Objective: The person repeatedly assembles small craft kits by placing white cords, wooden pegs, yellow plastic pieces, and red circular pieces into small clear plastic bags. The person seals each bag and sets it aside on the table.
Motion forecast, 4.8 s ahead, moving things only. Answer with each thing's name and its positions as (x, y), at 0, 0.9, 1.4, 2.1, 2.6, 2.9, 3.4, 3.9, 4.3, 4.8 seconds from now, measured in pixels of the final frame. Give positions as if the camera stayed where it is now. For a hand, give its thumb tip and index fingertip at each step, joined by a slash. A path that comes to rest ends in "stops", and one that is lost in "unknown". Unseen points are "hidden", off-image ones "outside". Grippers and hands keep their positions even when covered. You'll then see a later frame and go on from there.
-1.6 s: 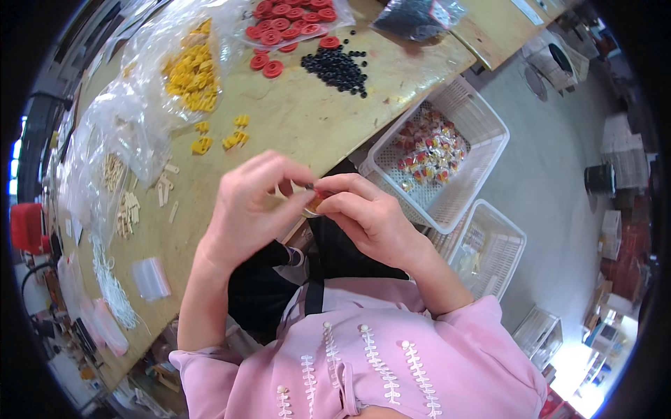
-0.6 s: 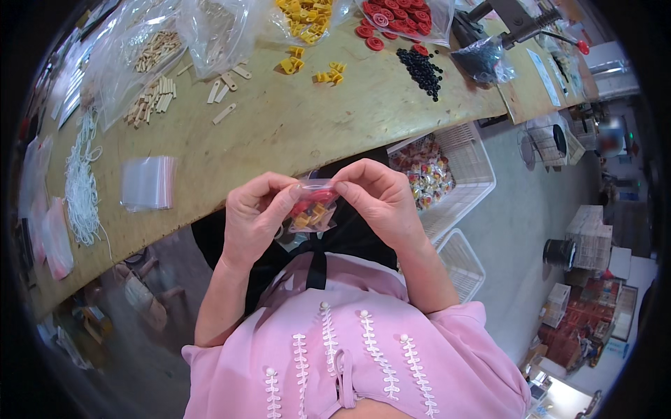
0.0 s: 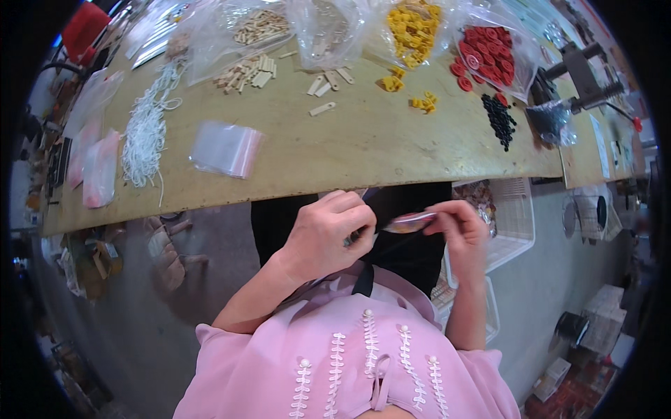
small clear zip bag: hidden (279, 178) (346, 205) (354, 200) (353, 205) (351, 208) (348, 215) (321, 251) (332, 244) (308, 224)
white cord: hidden hidden hidden hidden hidden hidden hidden hidden (138, 139) (260, 177)
left hand: (359, 223)/(361, 223) (268, 186)/(261, 188) (331, 214)/(322, 213) (359, 231)/(351, 216) (350, 223)/(347, 216) (338, 216)/(335, 217) (329, 235)/(326, 234) (187, 152)/(186, 148) (135, 138)/(138, 135) (250, 191)/(239, 191)
right hand: (440, 212)/(435, 210) (347, 215)/(341, 206) (358, 217)/(350, 220) (360, 212)/(360, 220) (355, 210)/(357, 220) (348, 218)/(356, 229) (365, 212)/(365, 202) (348, 254)/(339, 249) (351, 247)/(346, 242) (331, 240)/(324, 231)

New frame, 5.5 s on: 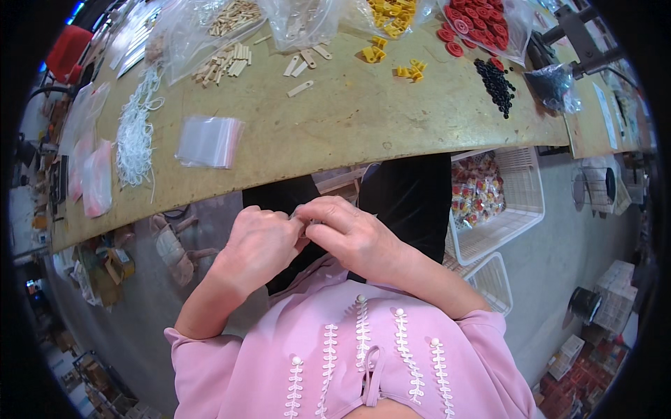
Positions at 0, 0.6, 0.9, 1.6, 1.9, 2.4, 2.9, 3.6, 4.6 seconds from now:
small clear zip bag: (300, 218) (313, 211) (314, 211) (290, 201) (297, 197) (311, 197) (314, 181) (340, 179) (366, 170)
short wooden pegs: hidden hidden (206, 76) (286, 202) (303, 193) (318, 196) hidden hidden hidden
thin wooden piece: hidden hidden hidden hidden hidden (215, 65) (292, 149) hidden hidden
flat wooden strips with holes: hidden hidden hidden hidden hidden hidden hidden (301, 77) (356, 152)
left hand: (293, 241)/(293, 227) (209, 106)/(211, 98) (206, 83)/(197, 71) (280, 209)/(284, 187) (285, 198)/(293, 176) (214, 72)/(205, 73) (281, 144)/(289, 136) (295, 85)/(286, 79) (357, 150)/(360, 138)
right hand: (322, 244)/(310, 230) (336, 221)/(327, 212) (338, 221)/(328, 213) (314, 217)/(299, 206) (322, 220)/(308, 206) (335, 218)/(326, 207) (334, 201)/(325, 190) (358, 201)/(353, 190) (380, 196)/(377, 181)

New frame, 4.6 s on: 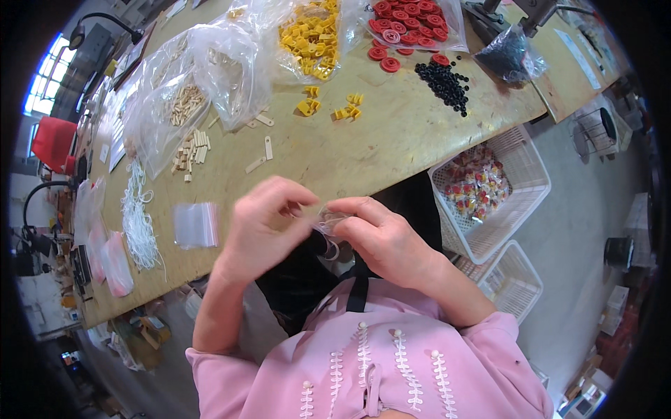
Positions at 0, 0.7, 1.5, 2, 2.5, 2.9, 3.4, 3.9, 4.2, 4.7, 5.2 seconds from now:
small clear zip bag: (329, 222) (343, 198) (319, 212) (321, 214) (322, 217) (338, 210) (334, 217) (336, 209) (355, 204) (347, 209) (363, 206)
white cord: hidden (339, 212) (318, 223) (319, 224) hidden hidden hidden hidden hidden hidden hidden
flat wooden strip: hidden hidden hidden (232, 102) (313, 196) hidden hidden hidden hidden hidden hidden
yellow plastic brackets: (307, 107) (307, 107) (307, 107) (307, 107) (307, 107) (303, 106) (339, 194) (347, 207) (364, 202) (356, 204) (368, 203)
small yellow plastic clips: (346, 113) (346, 113) (346, 113) (346, 113) (346, 113) (346, 113) (346, 113) (346, 113) (339, 118) (349, 183) hidden
left hand: (313, 208)/(311, 197) (256, 107)/(249, 102) (225, 96)/(226, 87) (232, 96)/(232, 89) (312, 200)/(319, 182) (305, 112)/(305, 96) (334, 199)/(333, 177) (334, 129)/(340, 110) (335, 125)/(335, 112) (346, 190)/(343, 176) (375, 75)/(375, 59)
right hand: (349, 241)/(341, 230) (357, 190)/(357, 183) (338, 209)/(335, 204) (341, 208)/(338, 206) (337, 230)/(330, 221) (362, 219)/(359, 213) (349, 221)/(349, 212) (353, 219)/(351, 212) (374, 215)/(372, 210) (371, 224)/(366, 208) (376, 222)/(377, 214)

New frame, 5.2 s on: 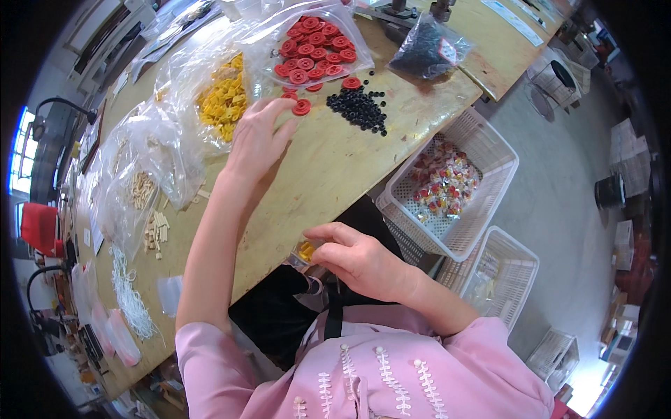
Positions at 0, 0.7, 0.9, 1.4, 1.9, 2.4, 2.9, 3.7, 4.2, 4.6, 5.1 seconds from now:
small clear zip bag: (303, 253) (320, 244) (326, 242) (332, 244) (334, 242) (343, 232) (331, 225) (363, 219) (363, 219) (369, 221) (345, 232)
yellow plastic brackets: (306, 250) (330, 240) (333, 242) (338, 242) (339, 240) (347, 232) hidden hidden hidden hidden hidden
red plastic wheels: (288, 98) (270, 141) (271, 149) (260, 148) (311, 125) (291, 142) (330, 209) (353, 214) (366, 216) (373, 218) (346, 232)
red plastic wheel: (301, 107) (317, 128) (317, 128) (317, 128) (320, 128) (295, 141) (360, 184) (363, 206) (366, 216) (373, 218) (346, 231)
small black rings: hidden hidden hidden hidden hidden hidden hidden hidden hidden (376, 131) (347, 215)
left hand: (292, 122)/(288, 105) (285, 145)/(280, 125) (280, 157)/(279, 138) (265, 153)/(261, 135) (312, 135)/(314, 112) (300, 146)/(291, 134) (327, 220)/(336, 196) (357, 215)/(369, 196) (378, 140)/(384, 130) (370, 136)/(371, 131) (338, 214)/(340, 208)
right hand: (320, 264)/(316, 258) (338, 255)/(337, 248) (343, 256)/(340, 248) (349, 258)/(347, 248) (350, 255)/(348, 246) (359, 245)/(357, 237) (342, 233)/(339, 224) (372, 231)/(368, 223) (375, 230)/(374, 224) (382, 232)/(380, 225) (357, 245)/(352, 235)

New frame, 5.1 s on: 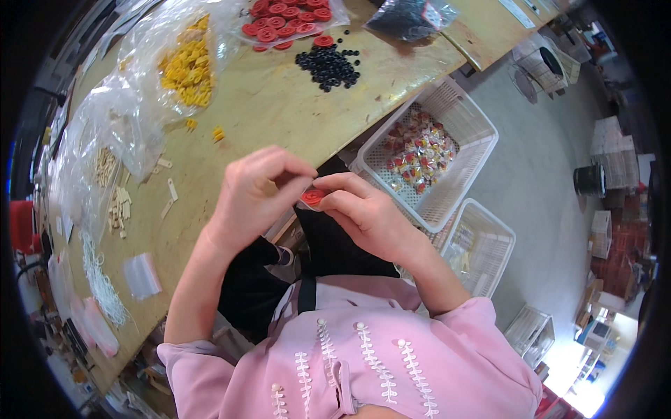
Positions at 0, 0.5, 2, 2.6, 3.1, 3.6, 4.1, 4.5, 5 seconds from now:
small clear zip bag: (311, 199) (271, 229) (278, 262) hidden hidden hidden hidden hidden hidden
large clear bag of flat wooden strips: (132, 129) (132, 129) (132, 129) (132, 129) (132, 129) (145, 110) (146, 118) (143, 124) (127, 110)
red plastic wheels: (311, 198) (273, 230) hidden hidden hidden hidden hidden hidden hidden
red plastic wheel: (311, 197) (267, 233) hidden hidden hidden hidden hidden hidden hidden
left hand: (303, 179)/(305, 172) (274, 240)/(267, 221) (268, 263)/(261, 265) (165, 280)/(165, 283) (139, 222)/(141, 212) (135, 99)/(108, 87) (109, 74)/(108, 68) (127, 68)/(131, 70) (87, 59)/(93, 56)
right hand: (325, 212)/(319, 202) (294, 238)/(285, 234) (285, 247)/(283, 242) (418, 158)/(416, 152) (227, 219)/(203, 217) (180, 122)/(176, 110) (175, 147)/(161, 128) (161, 157)/(153, 139) (164, 140)/(158, 125)

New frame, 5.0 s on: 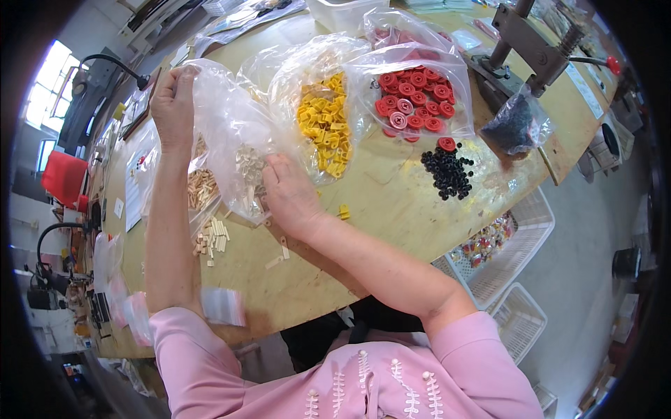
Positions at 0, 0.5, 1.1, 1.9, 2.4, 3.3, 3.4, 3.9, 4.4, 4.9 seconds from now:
small clear zip bag: hidden hidden hidden hidden hidden (262, 314) (266, 315) (276, 307) (269, 305) (275, 301)
large clear bag of flat wooden strips: (235, 147) (251, 156) (244, 150) (241, 135) (252, 153) (243, 184) stops
handful of flat wooden strips: hidden hidden hidden (297, 223) (275, 246) stops
left hand: (189, 72)/(197, 71) (168, 207)/(167, 197) (226, 219)/(230, 206) (296, 231)/(294, 206) (242, 284)/(234, 279) (255, 322)/(249, 328) (260, 323)/(253, 328) (267, 311)/(260, 316) (267, 320)/(256, 319) (281, 319)/(279, 320)
right hand: (269, 187)/(265, 171) (274, 193)/(269, 166) (271, 198)/(271, 186) (271, 168)/(269, 159) (282, 190)/(279, 185) (274, 315)/(276, 315) (281, 314)/(282, 317) (290, 315)/(297, 318) (286, 312)/(295, 317) (291, 319)/(302, 324)

